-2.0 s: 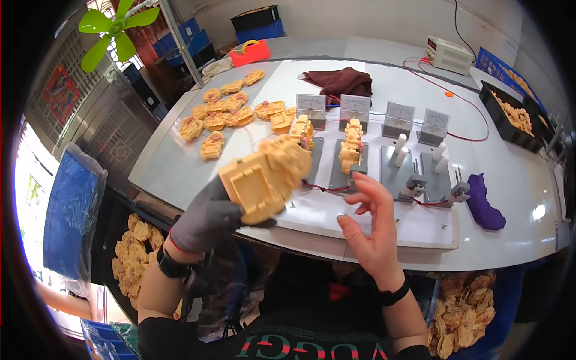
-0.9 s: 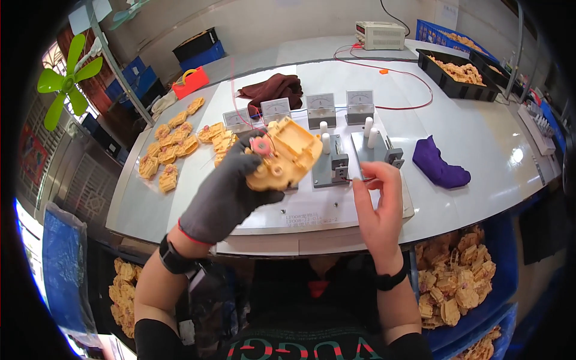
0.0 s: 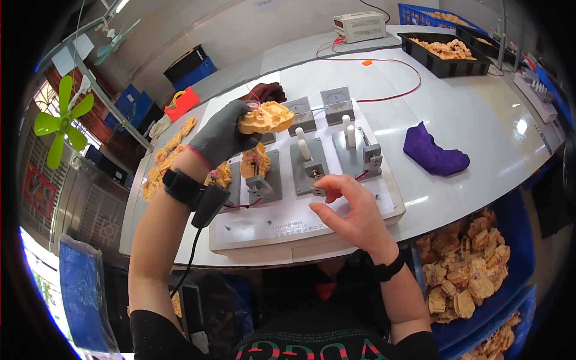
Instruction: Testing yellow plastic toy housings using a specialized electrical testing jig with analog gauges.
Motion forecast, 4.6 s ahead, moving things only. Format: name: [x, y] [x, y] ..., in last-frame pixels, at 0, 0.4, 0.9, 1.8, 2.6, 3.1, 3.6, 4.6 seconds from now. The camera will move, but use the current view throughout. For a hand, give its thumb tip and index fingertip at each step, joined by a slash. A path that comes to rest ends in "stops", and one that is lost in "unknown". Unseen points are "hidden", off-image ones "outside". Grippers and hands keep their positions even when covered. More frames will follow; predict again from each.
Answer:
yellow plastic toy housing: [265, 118] [293, 135] [305, 151] [302, 147] stops
yellow plastic toy housing: [211, 159] [211, 159] [211, 159] [226, 154] [194, 174] [339, 203] [323, 159] [353, 128]
left hand: [253, 104]/[262, 110] [291, 132]/[284, 112] [307, 153]/[304, 126] [228, 167]/[217, 151] [191, 202]/[194, 180] [304, 206]/[303, 176] [316, 128]/[324, 119] [357, 120]/[351, 113]
right hand: [315, 209]/[318, 186] [317, 210]/[320, 186] [326, 203]/[330, 182] [357, 192]/[359, 191] [310, 216]/[313, 196] [344, 221]/[327, 186] [386, 182]/[389, 164] [368, 174]/[375, 164]

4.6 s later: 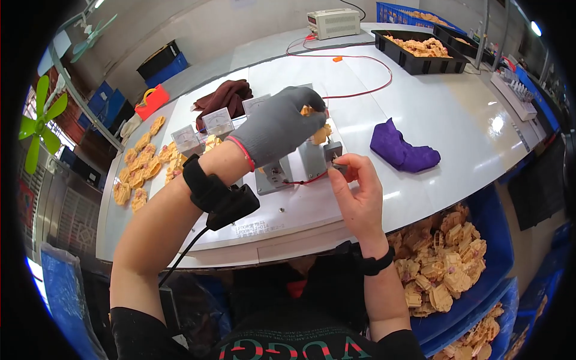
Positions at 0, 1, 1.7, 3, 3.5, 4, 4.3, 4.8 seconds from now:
left hand: [322, 118]/[316, 110] [183, 258]/[167, 236] [183, 247]/[188, 232] [176, 248]/[182, 232] stops
right hand: [332, 173]/[340, 163] [357, 170]/[361, 161] [360, 192]/[363, 190] [352, 190]/[355, 188] stops

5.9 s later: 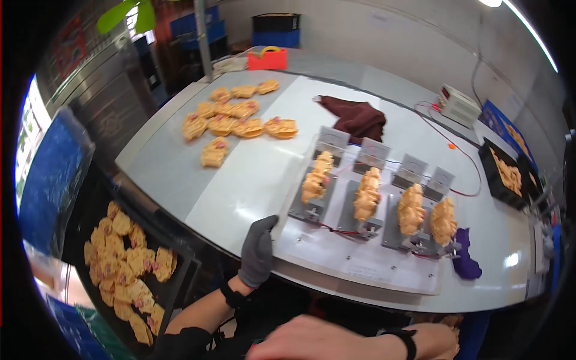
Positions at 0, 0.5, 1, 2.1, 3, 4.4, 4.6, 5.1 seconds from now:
left hand: [266, 234]/[272, 221] [261, 229]/[268, 215] [258, 227]/[266, 213] [248, 227]/[257, 211] [247, 232]/[256, 214] unknown

